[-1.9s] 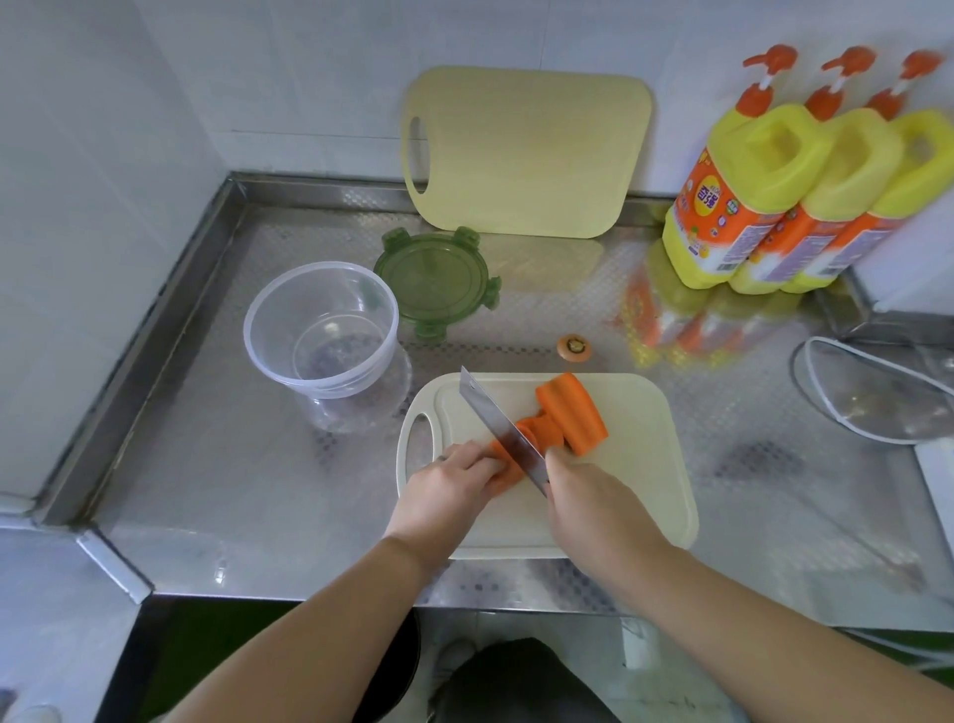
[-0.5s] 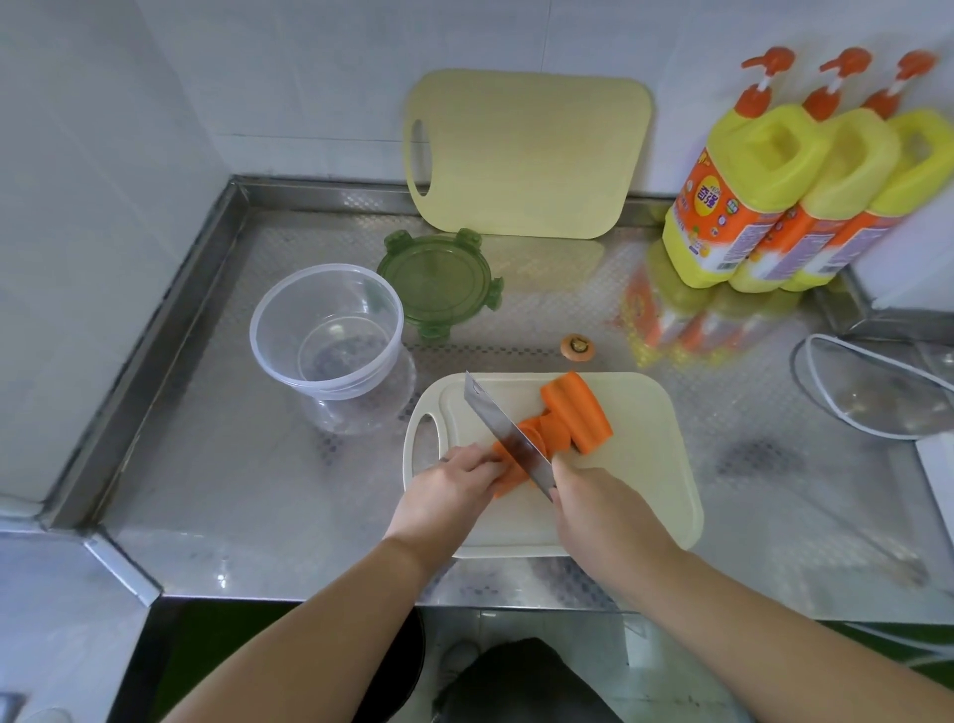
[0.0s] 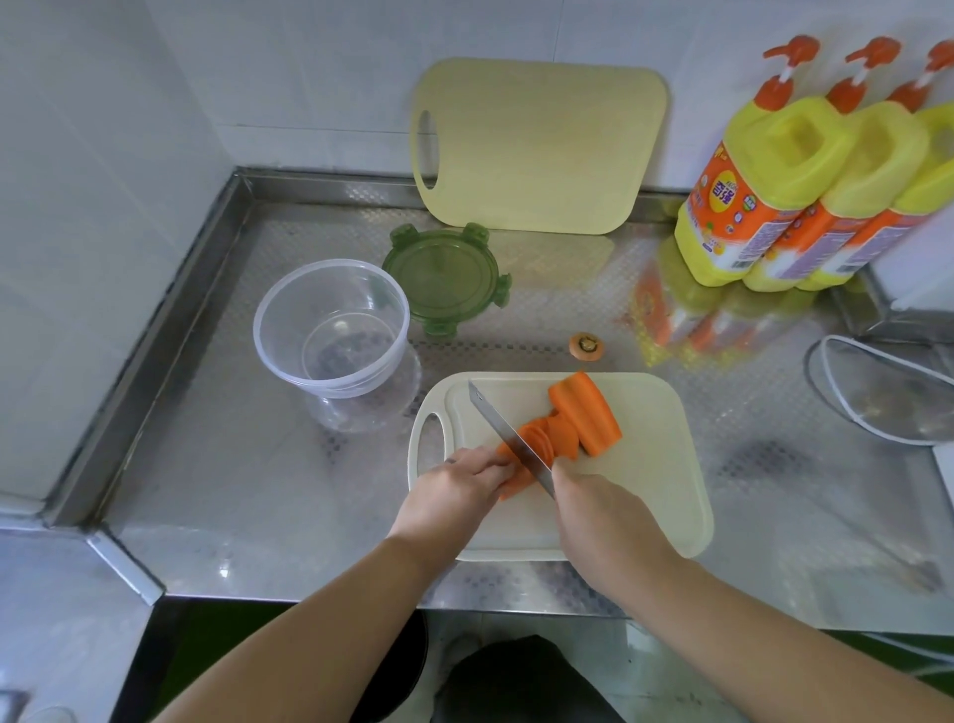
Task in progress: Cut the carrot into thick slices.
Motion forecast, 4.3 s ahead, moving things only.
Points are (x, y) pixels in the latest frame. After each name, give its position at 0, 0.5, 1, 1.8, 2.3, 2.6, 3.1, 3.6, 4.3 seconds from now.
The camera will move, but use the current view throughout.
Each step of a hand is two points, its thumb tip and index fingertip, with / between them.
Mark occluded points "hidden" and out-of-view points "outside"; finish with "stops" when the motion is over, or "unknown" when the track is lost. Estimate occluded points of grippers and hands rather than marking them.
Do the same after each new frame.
kitchen knife with black handle: (520, 447) (527, 441) (523, 445) (517, 448) (537, 428) (516, 439) stops
right hand: (572, 491)/(550, 456) (555, 480)/(560, 490) (566, 482)/(557, 472) (559, 489)/(549, 482) (550, 466)/(559, 466) (555, 472)/(548, 454) (556, 481)/(542, 448) (559, 492)/(542, 469) (557, 479)/(548, 461)

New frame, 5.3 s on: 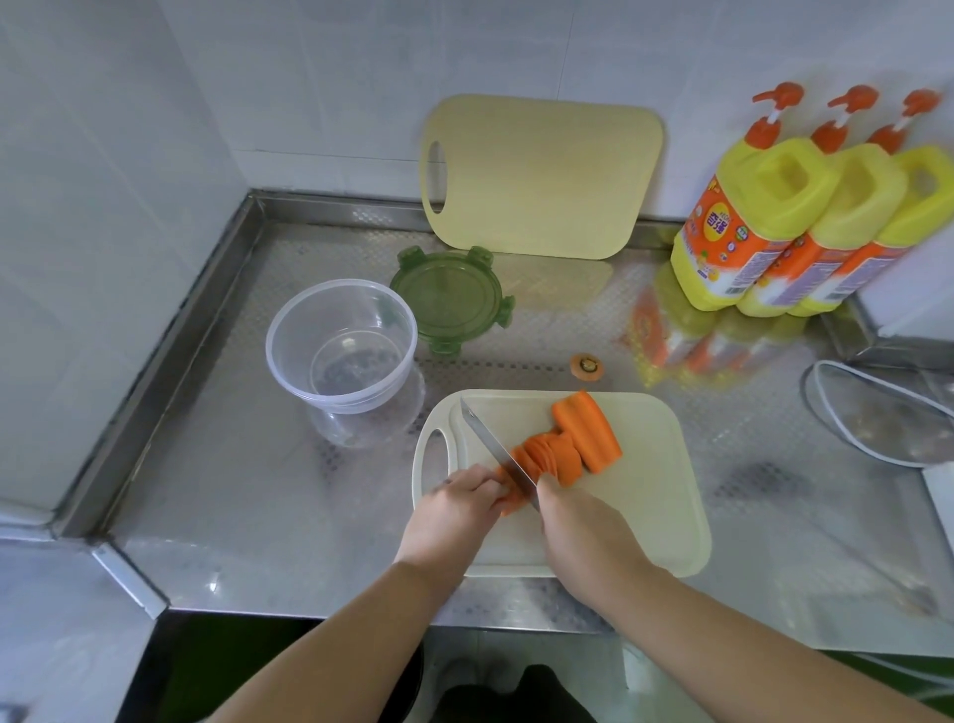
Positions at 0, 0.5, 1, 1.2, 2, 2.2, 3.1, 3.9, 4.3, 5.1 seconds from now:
kitchen knife with black handle: (507, 462) (530, 446) (512, 466) (507, 466) (508, 464) (507, 467) (513, 454) (499, 470) (520, 454) (502, 476)
right hand: (555, 502)/(537, 479) (552, 481)/(567, 496) (555, 506)/(541, 481) (552, 511)/(536, 467) (549, 497)/(540, 485) (549, 503)/(536, 474) (544, 487)/(554, 512) (555, 517)/(535, 482) (545, 492)/(558, 511) (555, 518)/(536, 492)

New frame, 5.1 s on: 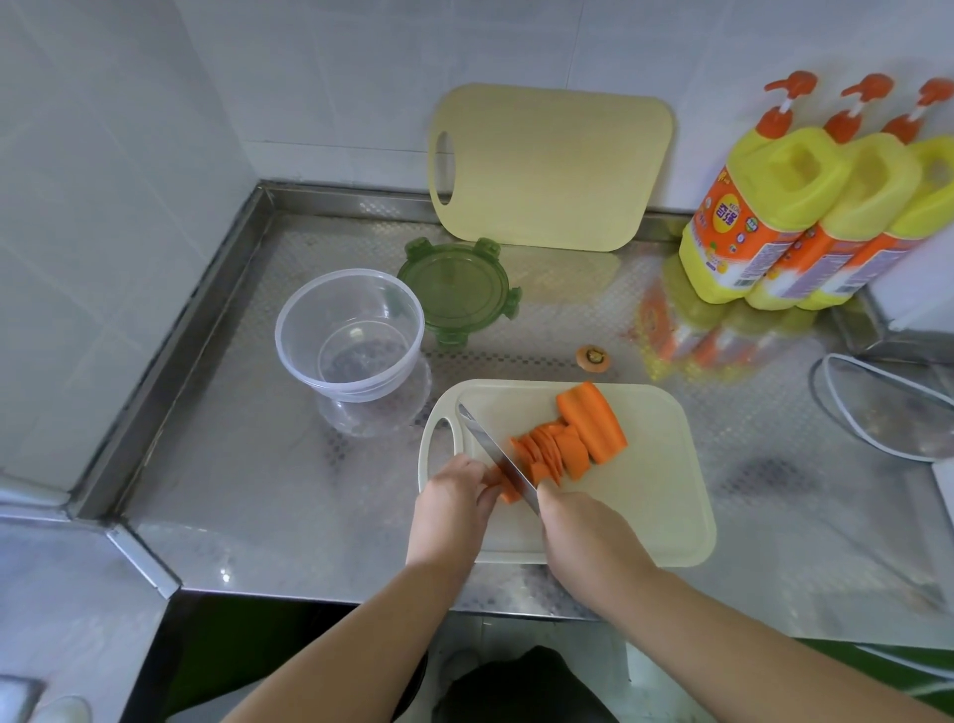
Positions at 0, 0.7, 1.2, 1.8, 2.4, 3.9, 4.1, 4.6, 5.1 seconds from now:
kitchen knife with black handle: (507, 465) (511, 456) (508, 466) (522, 450) (512, 466) (507, 465) (506, 464) (500, 463) (534, 432)
sliced carrot piece: (538, 456) (540, 454) (539, 455) (546, 451) (540, 453) (540, 454) (540, 455) (540, 457) (529, 475)
right hand: (559, 506)/(541, 481) (552, 493)/(545, 481) (550, 506)/(537, 466) (548, 491)/(551, 494) (558, 510)/(546, 485) (560, 509)/(546, 492) (556, 510)/(543, 488) (557, 515)/(538, 483) (558, 465)/(564, 470)

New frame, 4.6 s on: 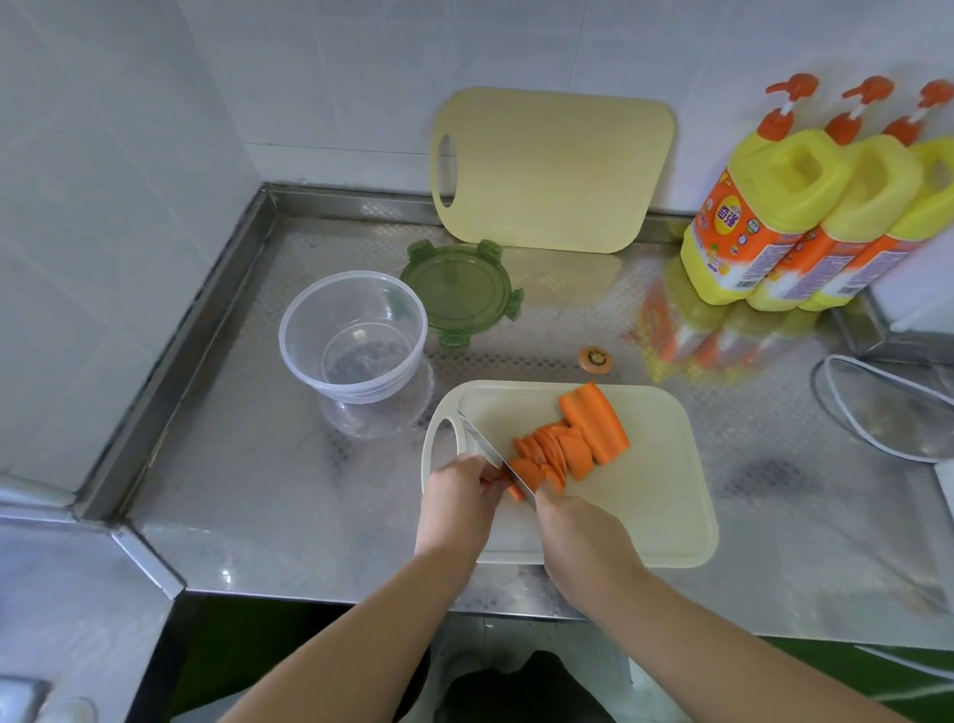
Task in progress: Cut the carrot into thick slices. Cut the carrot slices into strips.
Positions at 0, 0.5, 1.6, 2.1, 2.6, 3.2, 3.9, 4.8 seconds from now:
kitchen knife with black handle: (504, 464) (537, 433) (569, 495) (646, 437) (746, 402) (742, 366) (673, 375) (667, 409)
uncut carrot chunk: (595, 422) (595, 422) (595, 422) (588, 406) (616, 413) (706, 405) (716, 401) (716, 401)
sliced carrot piece: (543, 458) (532, 476) (562, 454) (538, 476) (538, 476) (538, 476) (545, 481) (560, 487)
left hand: (501, 473)/(506, 482) (503, 474)/(504, 474) (595, 463)/(605, 453) (560, 391)/(563, 372) (605, 403)/(604, 379) (637, 401)/(649, 401) (578, 466)/(582, 441) (609, 457)/(610, 408)
right hand: (560, 516)/(541, 484) (561, 466)/(567, 471) (664, 512)/(630, 491) (730, 475)/(708, 442) (780, 440)/(760, 415) (778, 424)/(763, 404) (712, 428)/(687, 395) (705, 455)/(692, 442)

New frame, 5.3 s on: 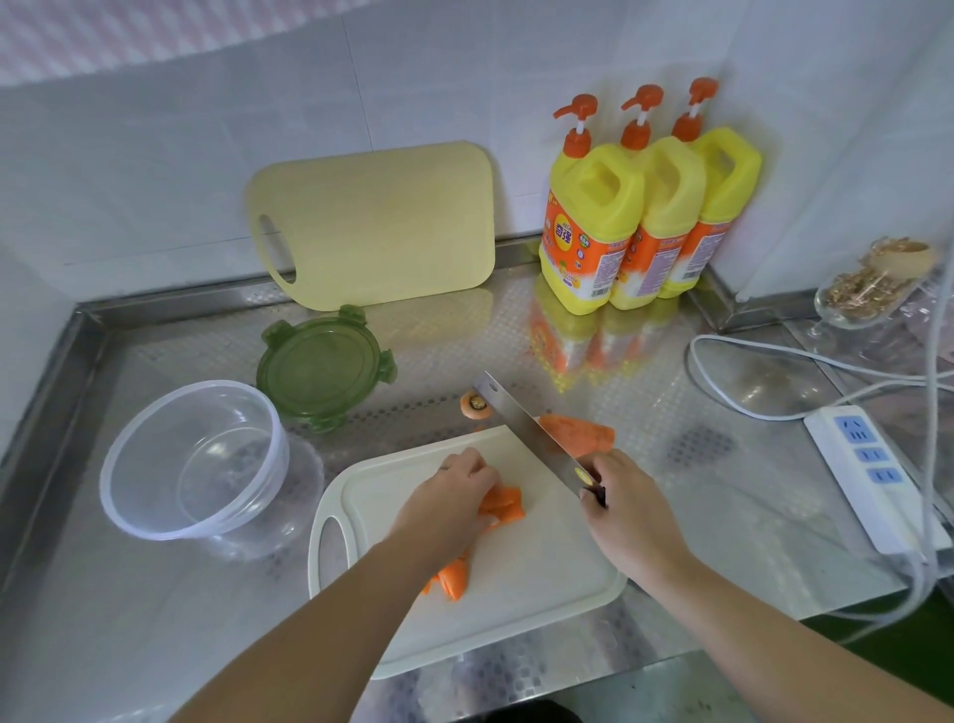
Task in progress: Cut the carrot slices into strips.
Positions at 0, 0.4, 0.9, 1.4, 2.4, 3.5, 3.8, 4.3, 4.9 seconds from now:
kitchen knife with black handle: (543, 443) (540, 441) (542, 441) (543, 444) (547, 470) (538, 468) (544, 467) stops
small stack of carrot slices: (501, 504) (502, 510) (508, 514) (504, 515) (473, 478) (477, 488) (489, 495) (487, 496) (502, 494)
left hand: (499, 509)/(499, 473) (496, 507)/(505, 455) (490, 512)/(514, 485) (477, 492)/(501, 482) (503, 530)/(510, 499) (486, 499)/(470, 446) (492, 511)/(499, 459) (483, 504)/(498, 463) (475, 518)/(498, 501)
right hand: (591, 483)/(575, 470) (587, 481)/(575, 475) (588, 481)/(587, 483) (588, 486)/(576, 477) (595, 512)/(585, 508) (586, 507)/(578, 507) (594, 505)/(592, 510) (598, 503)/(598, 507) (599, 500)/(601, 504)

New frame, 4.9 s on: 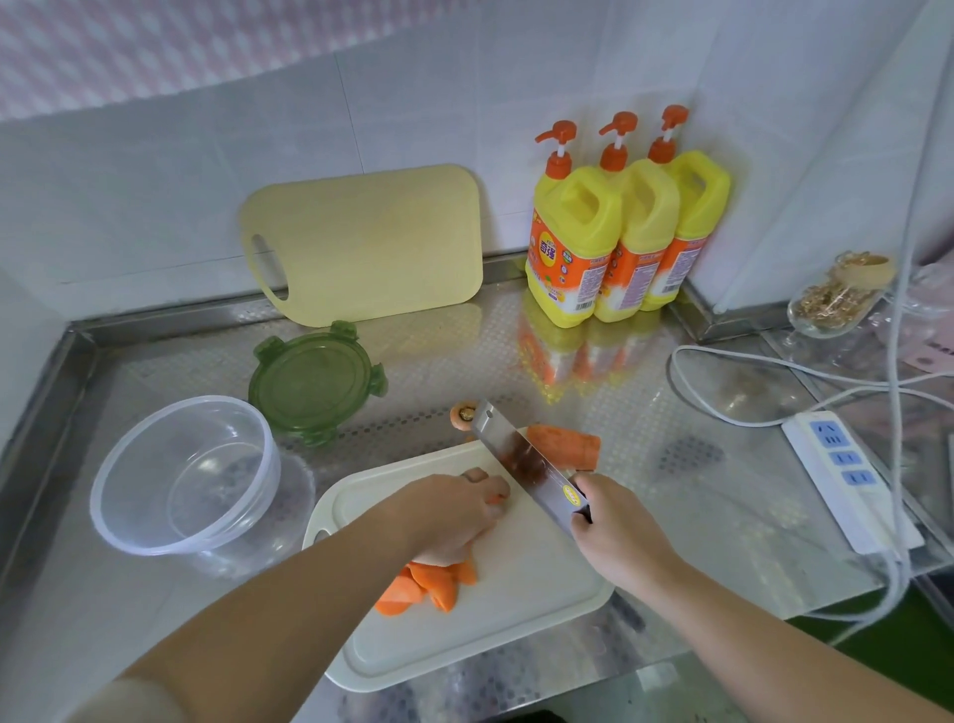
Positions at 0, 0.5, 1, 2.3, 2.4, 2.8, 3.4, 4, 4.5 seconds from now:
kitchen knife with black handle: (535, 473) (530, 472) (530, 468) (540, 477) (543, 487) (533, 497) (523, 491) (511, 495) (509, 491)
small stack of carrot slices: (492, 504) (483, 513) (490, 517) (493, 480) (493, 486) (492, 487) (497, 489) (496, 491) (484, 495)
left hand: (465, 527)/(488, 511) (469, 519)/(487, 492) (479, 516)/(487, 485) (502, 479)/(476, 463) (512, 502)/(479, 465) (493, 503)/(492, 469) (478, 488)/(469, 467) (481, 487)/(486, 490) (475, 481)/(474, 489)
right hand: (586, 507)/(588, 510) (579, 507)/(578, 509) (579, 506)/(579, 507) (593, 515)/(572, 495) (591, 520)/(573, 501) (554, 535)/(552, 535) (547, 520)/(532, 498) (539, 534)/(520, 508) (539, 522)/(521, 492)

